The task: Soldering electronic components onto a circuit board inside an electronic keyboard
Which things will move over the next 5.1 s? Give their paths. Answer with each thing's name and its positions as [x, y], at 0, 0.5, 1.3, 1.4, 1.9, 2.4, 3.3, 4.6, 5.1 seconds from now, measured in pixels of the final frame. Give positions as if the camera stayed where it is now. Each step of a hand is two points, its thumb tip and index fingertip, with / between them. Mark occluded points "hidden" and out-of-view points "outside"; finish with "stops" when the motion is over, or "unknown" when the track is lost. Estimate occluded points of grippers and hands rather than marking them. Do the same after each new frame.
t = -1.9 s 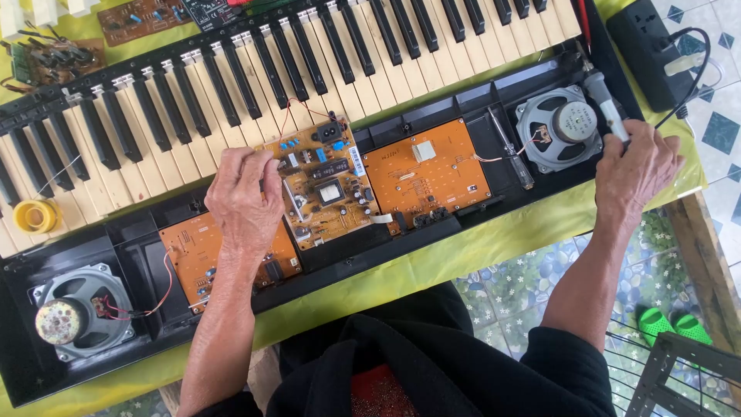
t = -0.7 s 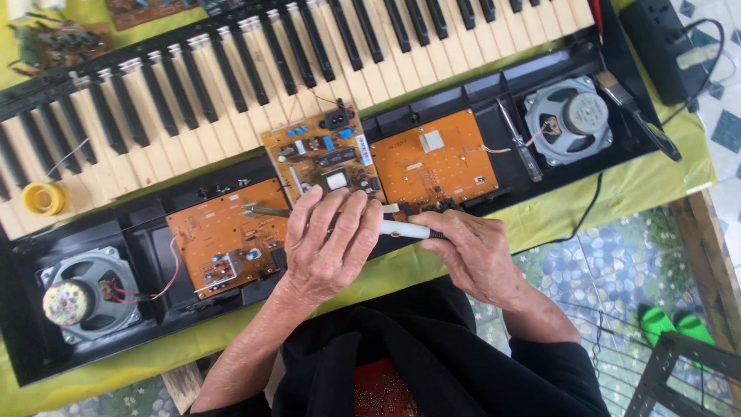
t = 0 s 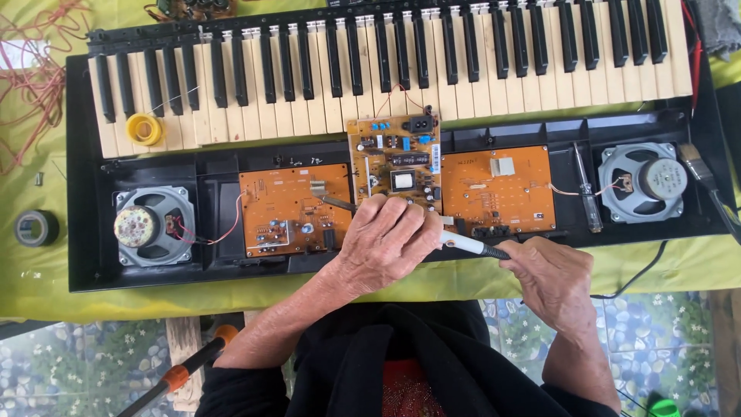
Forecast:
soldering iron with white and grey handle: [412, 228] [388, 222] [410, 226] [429, 242] [503, 267] [560, 209] [538, 60] [488, 58] [460, 79]
left hand: [434, 223]/[434, 221] [411, 212]/[405, 208] [442, 213]/[424, 206] [451, 234]/[442, 219] [470, 267]/[486, 258] [406, 231]/[404, 225] [369, 217]/[366, 202] [374, 215]/[366, 180] [376, 217]/[366, 180]
right hand: [502, 260]/[498, 248] [522, 257]/[511, 238] [536, 310]/[518, 314] [470, 301]/[465, 277] [511, 266]/[495, 232] [555, 217]/[566, 200] [539, 61]/[534, 45] [465, 48]/[462, 59] [433, 76]/[432, 85]

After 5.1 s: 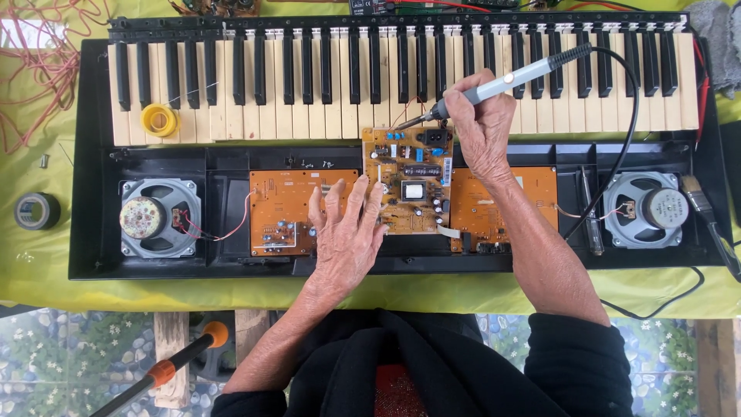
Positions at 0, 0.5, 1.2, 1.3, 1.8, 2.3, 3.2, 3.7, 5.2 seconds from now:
soldering iron with white and grey handle: [479, 94] [473, 98] [465, 109] [464, 110] [486, 115] [457, 137] [446, 137] stops
right hand: [453, 89]/[450, 98] [445, 93]/[444, 99] [430, 106]/[436, 109] [430, 106]/[436, 109] [452, 110]/[450, 114] [419, 139]/[427, 147] [412, 141]/[416, 145] stops

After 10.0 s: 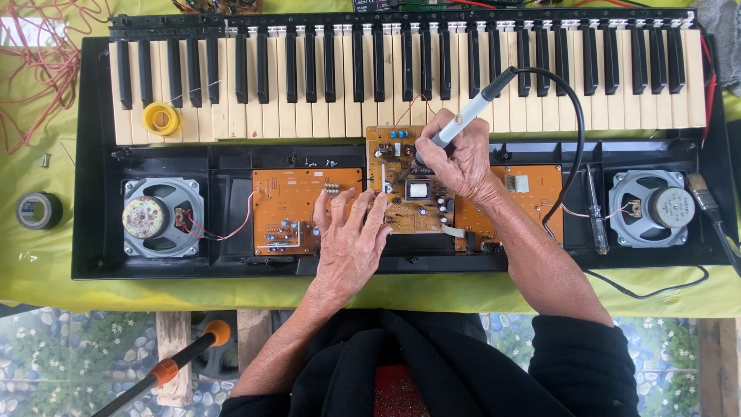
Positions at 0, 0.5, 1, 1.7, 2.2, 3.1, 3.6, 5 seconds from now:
soldering iron with white and grey handle: [452, 130] [446, 132] [444, 134] [458, 136] [455, 136] [457, 136] [468, 131] [473, 125]
right hand: [414, 139]/[418, 144] [412, 140]/[417, 145] [410, 141]/[415, 145] [424, 136]/[430, 140] [423, 138]/[427, 141] [424, 132]/[429, 137] [431, 133]/[439, 138] [439, 124]/[446, 131]

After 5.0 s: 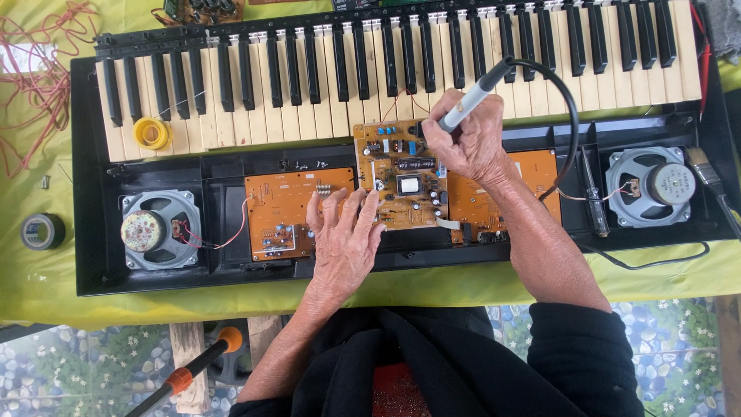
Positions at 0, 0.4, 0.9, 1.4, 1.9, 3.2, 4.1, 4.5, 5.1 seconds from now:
soldering iron with white and grey handle: [456, 116] [464, 111] [455, 116] [463, 131] [471, 123] [483, 120] [469, 128] stops
right hand: [422, 118]/[431, 125] [431, 118]/[438, 126] [421, 119]/[430, 126] [408, 147]/[437, 135] [416, 131]/[429, 140] [435, 106]/[442, 135] [429, 112]/[445, 133] [429, 115]/[446, 137] [426, 119]/[438, 138]

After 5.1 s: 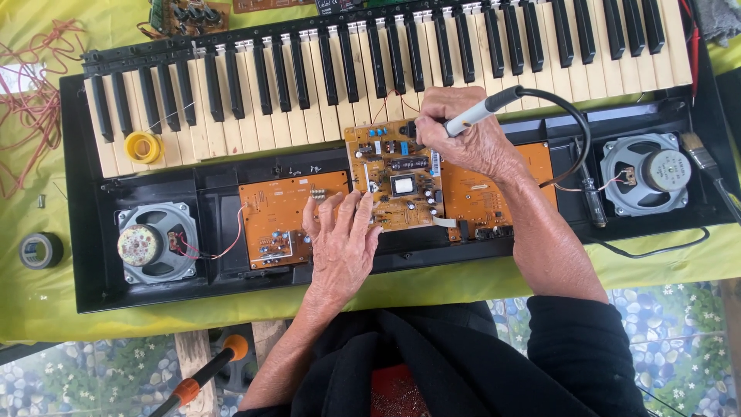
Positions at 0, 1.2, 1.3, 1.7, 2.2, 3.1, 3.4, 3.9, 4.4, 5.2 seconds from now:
soldering iron with white and grey handle: [461, 123] [471, 121] [471, 121] [475, 118] [463, 118] [461, 116] [459, 119] [464, 115] [472, 113] [464, 115]
left hand: [376, 224]/[368, 195] [381, 199]/[376, 173] stops

